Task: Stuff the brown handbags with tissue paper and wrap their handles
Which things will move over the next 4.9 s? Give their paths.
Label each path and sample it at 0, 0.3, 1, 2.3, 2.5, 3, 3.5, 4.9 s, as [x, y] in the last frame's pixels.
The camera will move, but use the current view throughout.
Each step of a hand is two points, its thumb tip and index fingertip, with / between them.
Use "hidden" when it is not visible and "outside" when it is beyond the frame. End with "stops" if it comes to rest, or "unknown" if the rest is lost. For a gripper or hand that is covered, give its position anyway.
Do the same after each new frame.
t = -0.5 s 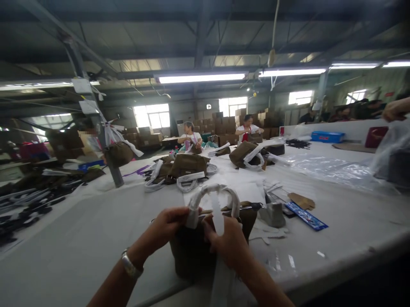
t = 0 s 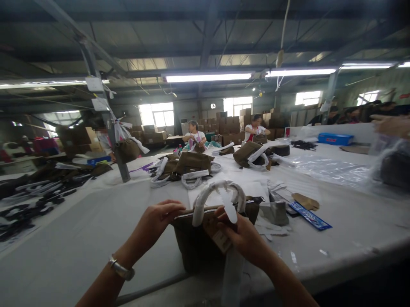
brown handbag with wrapped handles: [208, 240] [207, 239] [209, 240] [218, 236] stops
brown paper hang tag: [221, 239] [218, 237] hidden hidden hidden hidden hidden [200, 246]
left hand: [182, 212]/[188, 212] [165, 211]/[167, 208] [185, 218]/[187, 217] [202, 228]/[206, 222] [202, 227]/[206, 224] [201, 230]/[205, 226] stops
right hand: [218, 223]/[214, 217] [217, 224]/[211, 217] [205, 227]/[202, 223] [211, 219]/[212, 218] [211, 219]/[208, 217] [210, 220]/[208, 221] [208, 226]/[205, 222] [210, 225]/[207, 226]

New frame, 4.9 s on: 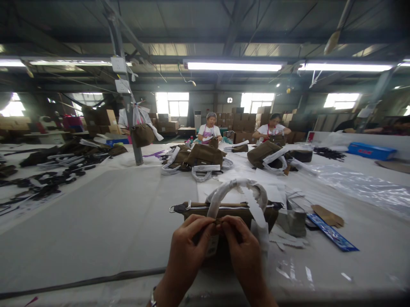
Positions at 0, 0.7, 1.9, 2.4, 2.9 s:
brown handbag with wrapped handles: [224, 232] [223, 232] [230, 256] [239, 235] [346, 159]
left hand: [213, 226]/[218, 225] [214, 231]/[219, 231] [185, 218]/[198, 222] unknown
right hand: [224, 224]/[221, 223] [225, 228]/[219, 228] [287, 232]/[272, 221] [252, 270]/[255, 239] [343, 145]/[336, 143]

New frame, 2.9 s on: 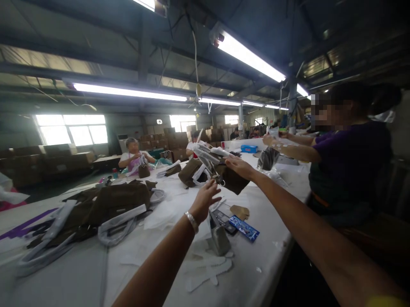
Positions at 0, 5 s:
brown handbag with wrapped handles: [227, 172] [166, 196]
brown handbag with wrapped handles: [119, 203] outside
left hand: [220, 184]/[221, 180] [10, 300]/[33, 286]
right hand: [223, 162]/[222, 159] [30, 215]/[52, 216]

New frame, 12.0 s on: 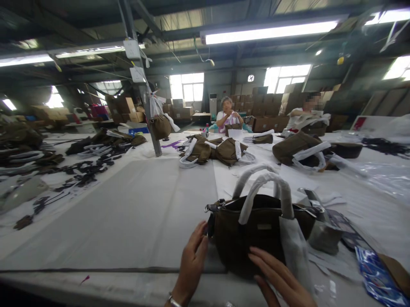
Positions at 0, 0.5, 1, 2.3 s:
large white tissue paper sheet: [138, 209] [138, 209] [138, 209] [133, 217]
left hand: [205, 238]/[206, 225] [198, 256]/[192, 229] [165, 235]/[167, 226] [170, 261]/[174, 257]

